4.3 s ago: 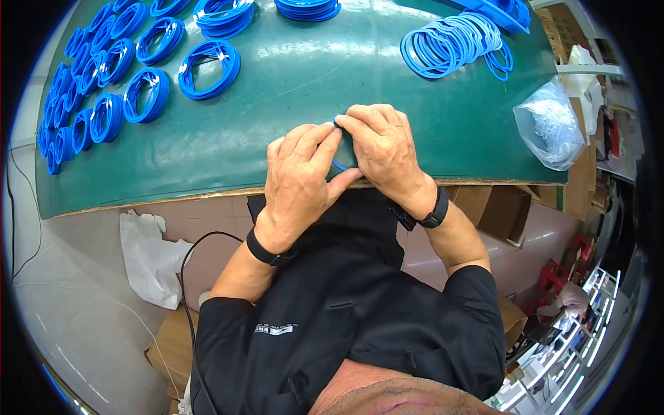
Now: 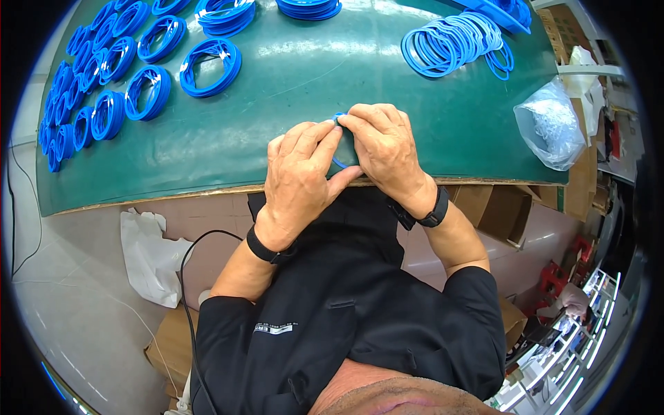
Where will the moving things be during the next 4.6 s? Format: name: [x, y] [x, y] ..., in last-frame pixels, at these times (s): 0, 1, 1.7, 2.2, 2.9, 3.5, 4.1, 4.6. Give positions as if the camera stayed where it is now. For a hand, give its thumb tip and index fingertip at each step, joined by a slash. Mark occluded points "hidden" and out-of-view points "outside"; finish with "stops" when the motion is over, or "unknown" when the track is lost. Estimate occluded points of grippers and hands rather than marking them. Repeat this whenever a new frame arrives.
clear backing film strip: hidden hidden hidden hidden hidden [355, 138] [387, 147] [394, 157]
right hand: [355, 131]/[342, 116] [346, 117]/[345, 109] [347, 116]/[347, 112] [349, 119]/[349, 116] [357, 126]/[357, 122] [373, 137]/[372, 131] [409, 155]/[406, 150] [425, 176]/[424, 172]

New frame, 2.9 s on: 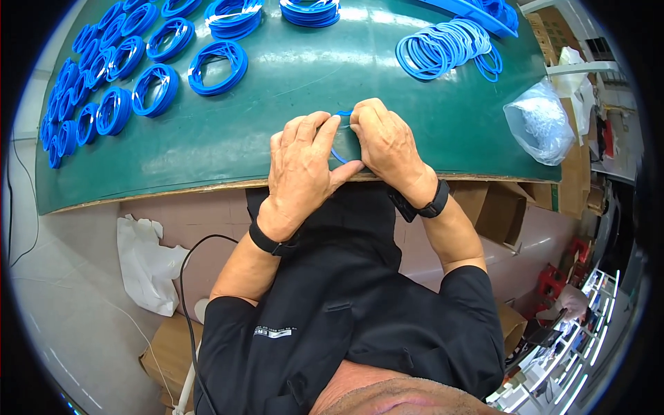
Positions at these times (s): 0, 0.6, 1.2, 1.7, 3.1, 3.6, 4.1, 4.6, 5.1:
blue notched plastic ring: [350, 138] [357, 136] [360, 137] [361, 136] [357, 136] [357, 137] [362, 139] [365, 153] [313, 113]
clear backing film strip: hidden [353, 138] [384, 147] [391, 156] [522, 123] [527, 130] hidden hidden hidden
left hand: [351, 164]/[337, 119] [349, 164]/[333, 119] [346, 164]/[329, 117] [340, 162]/[329, 116] [330, 161]/[321, 117] [330, 161]/[319, 117] [343, 160]/[330, 121] [347, 158]/[334, 129] [299, 142]/[285, 130]
right hand: [355, 127]/[355, 122] [371, 136]/[369, 130] [405, 153]/[402, 148] [421, 174]/[419, 170] [523, 129]/[524, 126] [535, 142]/[537, 136] [384, 169]/[387, 148] [373, 183]/[372, 175] [348, 123]/[342, 117]

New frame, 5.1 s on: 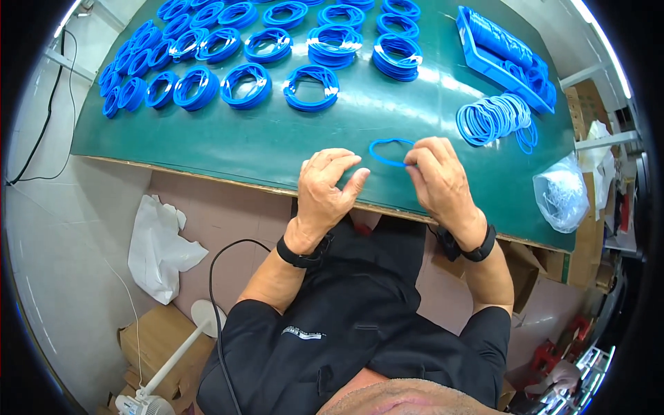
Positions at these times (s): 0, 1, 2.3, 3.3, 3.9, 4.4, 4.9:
blue notched plastic ring: [394, 153] [305, 83] [315, 85] stops
light blue notched plastic ring: hidden hidden [469, 125] [447, 144] [447, 144] [447, 144] [423, 166]
left hand: [367, 174]/[358, 161] [368, 177]/[362, 170] [353, 170]/[349, 166] [368, 189]/[364, 173] [353, 190]/[360, 185] [346, 247]/[357, 241] [369, 249]/[387, 224]
right hand: [411, 169]/[410, 162] [317, 108]/[315, 97] [459, 140]/[461, 135] [354, 43]/[359, 43] outside [479, 159]/[484, 150] [422, 192]/[428, 178]

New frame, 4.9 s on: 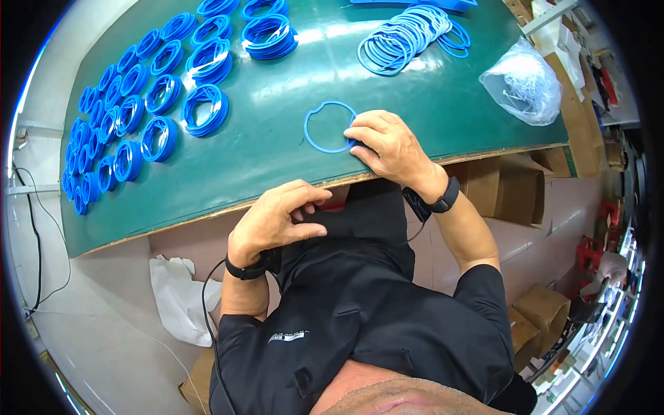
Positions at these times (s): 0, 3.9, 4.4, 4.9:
light blue notched plastic ring: [331, 127] [317, 142] stops
left hand: [320, 230]/[326, 199] [322, 172]/[308, 148] unknown
right hand: [355, 150]/[351, 134] [321, 143]/[307, 129] stops

